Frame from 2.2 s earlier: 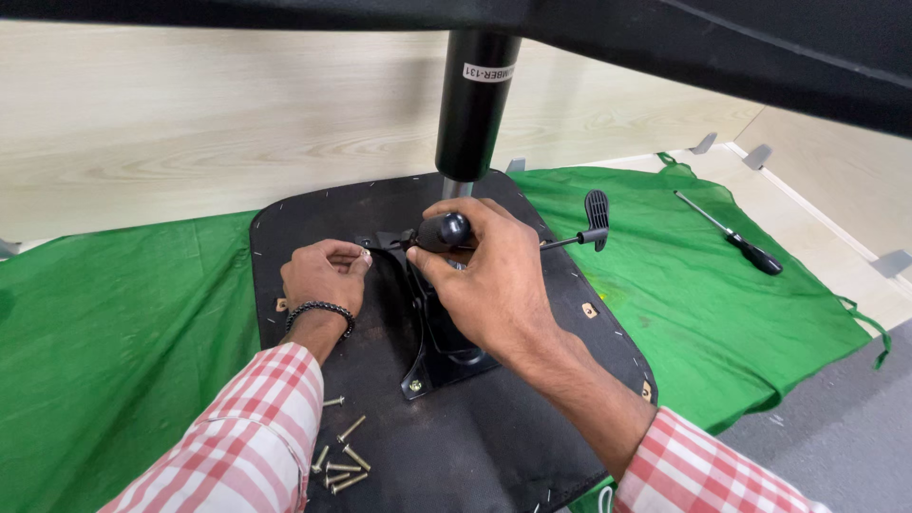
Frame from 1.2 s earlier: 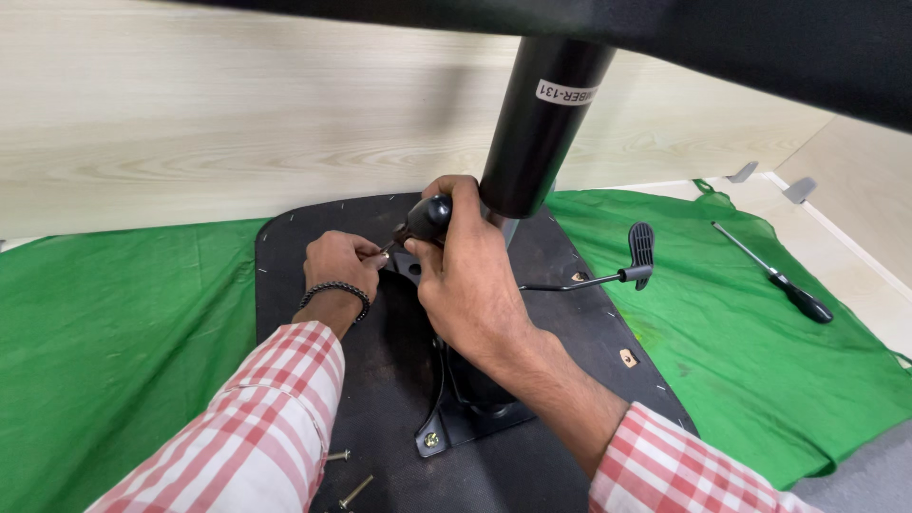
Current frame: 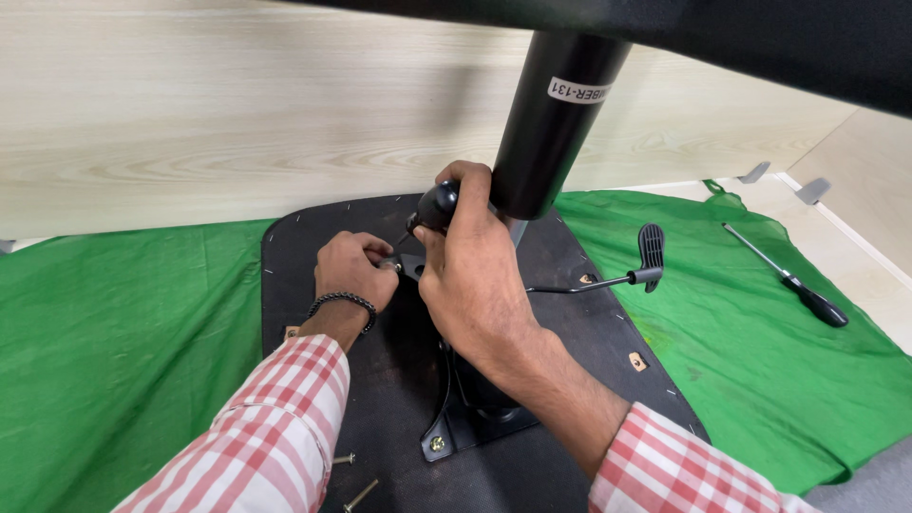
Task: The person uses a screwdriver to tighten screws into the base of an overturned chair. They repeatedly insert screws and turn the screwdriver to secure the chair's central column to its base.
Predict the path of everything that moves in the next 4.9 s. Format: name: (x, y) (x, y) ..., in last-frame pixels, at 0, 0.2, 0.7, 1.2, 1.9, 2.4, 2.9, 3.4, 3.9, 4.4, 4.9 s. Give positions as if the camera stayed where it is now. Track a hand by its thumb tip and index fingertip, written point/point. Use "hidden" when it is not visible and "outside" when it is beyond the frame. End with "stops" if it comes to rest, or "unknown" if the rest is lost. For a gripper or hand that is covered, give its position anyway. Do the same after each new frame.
black-handled screwdriver: (430, 212) (431, 214) (432, 219) (429, 220) (424, 206) (422, 203) (421, 197) (406, 194) (405, 187) (406, 192) (401, 201)
left hand: (387, 266)/(386, 255) (398, 266)/(393, 262) (386, 251)/(380, 257) (390, 254)/(388, 257) (382, 252)/(393, 256) (396, 261)/(391, 251) (394, 262)/(391, 255) (393, 260)/(395, 253) (394, 257)/(393, 249) (400, 253)/(398, 253) (404, 252)/(397, 247)
right hand: (431, 230)/(447, 175) (431, 238)/(445, 184) (427, 240)/(446, 189) (428, 242)/(443, 190) (424, 232)/(445, 182) (422, 228)/(443, 168) (418, 223)/(441, 167) (387, 202)/(427, 145) (379, 192)/(404, 124) (377, 197)/(402, 170) (392, 223)/(383, 142)

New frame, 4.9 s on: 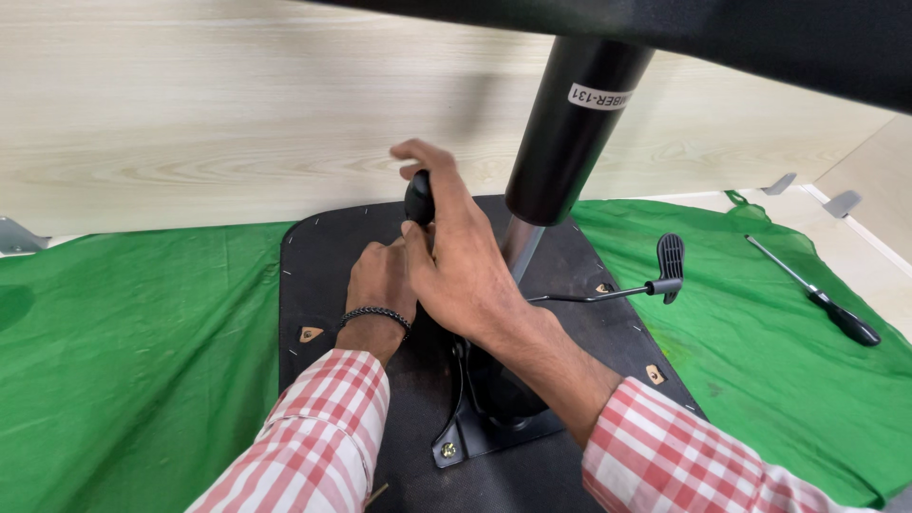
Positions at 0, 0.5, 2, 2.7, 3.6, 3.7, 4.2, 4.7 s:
left hand: (420, 256)/(412, 251) (417, 255)/(409, 272) (427, 249)/(420, 248) (427, 244)/(417, 238) (413, 249)/(413, 260) (416, 247)/(414, 257) (417, 249)/(414, 249) (416, 247)/(416, 249)
right hand: (410, 227)/(403, 148) (389, 227)/(414, 189) (395, 211)/(388, 129) (404, 219)/(376, 144) (388, 206)/(409, 162) (392, 211)/(407, 160) (393, 204)/(410, 174) (401, 210)/(396, 151)

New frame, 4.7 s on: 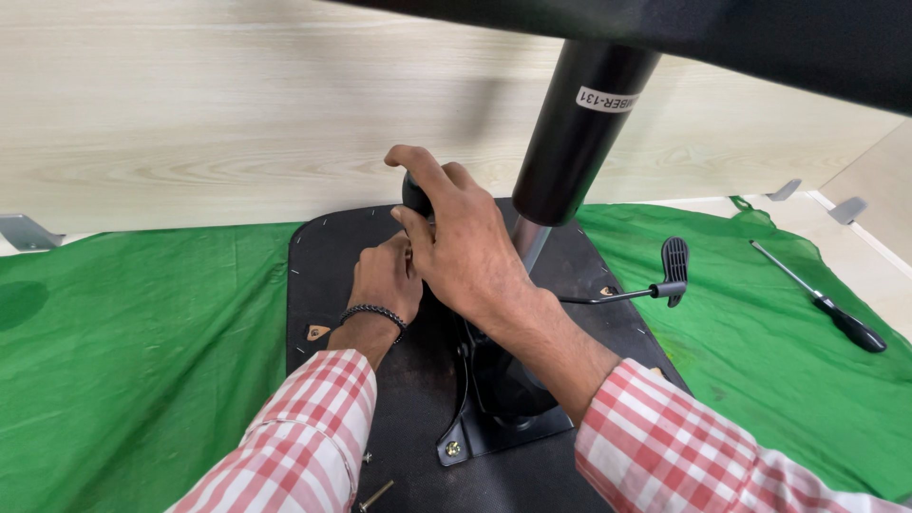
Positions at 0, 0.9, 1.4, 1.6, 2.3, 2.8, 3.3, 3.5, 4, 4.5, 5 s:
right hand: (401, 215)/(396, 157) (402, 218)/(370, 145) (401, 222)/(379, 154) (406, 221)/(378, 155) (400, 228)/(400, 183) (399, 223)/(390, 169) (402, 223)/(375, 170) (395, 223)/(408, 188) (396, 215)/(402, 187) (406, 220)/(407, 176) (420, 213)/(423, 140)

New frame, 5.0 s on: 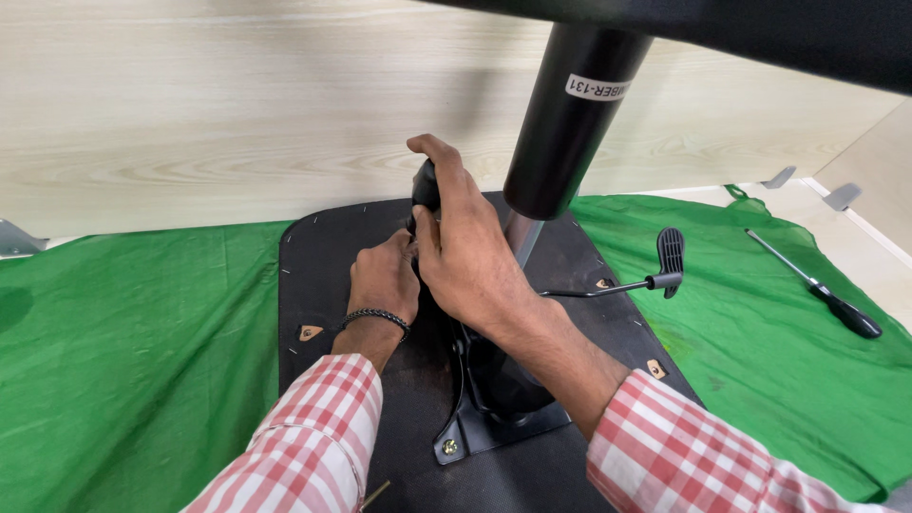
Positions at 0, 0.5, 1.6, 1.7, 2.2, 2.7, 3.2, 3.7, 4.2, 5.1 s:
black-handled screwdriver: (423, 197) (405, 197) (398, 193) (385, 197) (395, 205) (410, 197) (390, 214) (389, 213) (395, 195) (407, 200)
left hand: (414, 246)/(415, 252) (413, 244)/(413, 243) (416, 243)/(411, 258) (417, 247)/(411, 249) (419, 252)/(413, 263) (411, 261)/(408, 251) (412, 253)/(395, 261) (414, 254)/(399, 264) (399, 260)/(400, 271) (402, 262)/(403, 256)
right hand: (414, 207)/(416, 132) (400, 212)/(388, 132) (378, 201)/(384, 134) (377, 205)/(366, 131) (385, 220)/(374, 162) (384, 199)/(410, 173) (367, 231)/(371, 204) (398, 240)/(380, 194) (371, 203)/(392, 171) (396, 216)/(394, 173)

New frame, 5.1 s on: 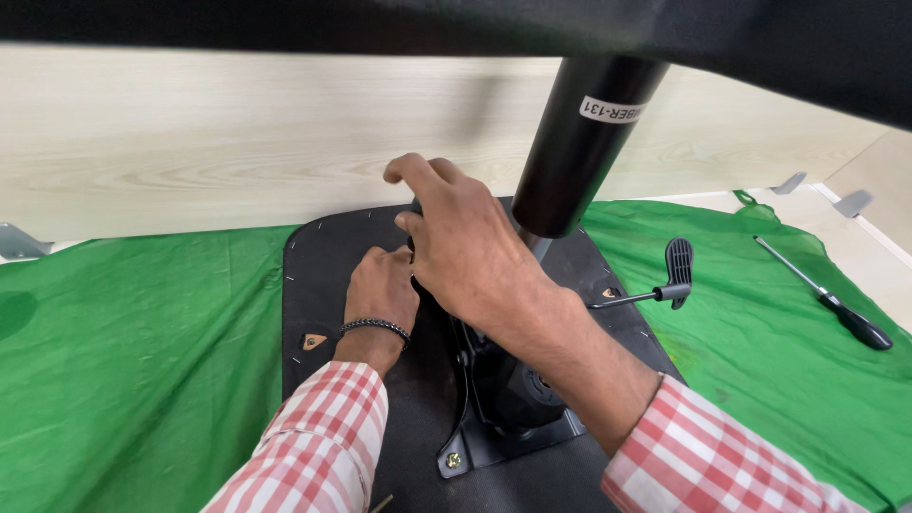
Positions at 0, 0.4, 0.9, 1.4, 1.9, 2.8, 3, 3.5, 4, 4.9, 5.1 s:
right hand: (405, 225)/(403, 180) (390, 222)/(425, 196) (410, 226)/(406, 180) (407, 221)/(431, 190) (404, 213)/(444, 221) (412, 236)/(445, 230) (413, 222)/(450, 230) (440, 273)/(448, 266) (439, 244)/(447, 239) (430, 237)/(439, 233) (427, 250)/(446, 239)

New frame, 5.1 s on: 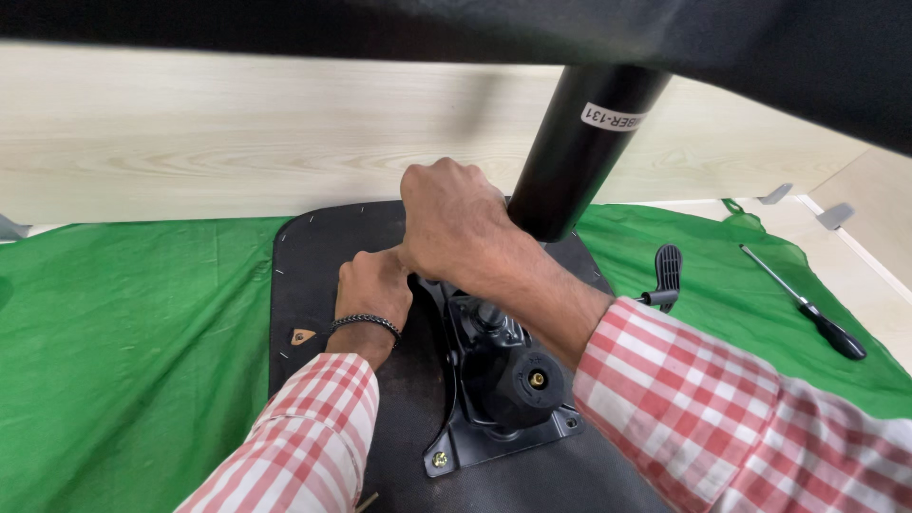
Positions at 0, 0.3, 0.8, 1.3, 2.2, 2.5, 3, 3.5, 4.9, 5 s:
black-handled screwdriver: hidden hidden hidden hidden (487, 323) (522, 343) (527, 409) (589, 479) (696, 468) (693, 468)
brass-colored screw: hidden hidden hidden hidden hidden hidden hidden (359, 464) (505, 456) (507, 451)
left hand: (404, 267)/(411, 267) (404, 270)/(416, 266) (405, 266)/(405, 267) (417, 270)/(409, 269) (371, 356)/(368, 325) (372, 393)/(364, 358) (364, 464)/(360, 414) (368, 486)/(361, 445) (508, 463)/(513, 448) (513, 458)/(517, 442)
right hand: (423, 253)/(443, 243) (446, 267)/(446, 255) (431, 250)/(441, 239) (426, 257)/(448, 242) (476, 342)/(509, 309) (498, 355)/(540, 332) (501, 431)/(527, 387) (555, 507)/(580, 460) (665, 473)/(707, 451) (663, 474)/(702, 454)

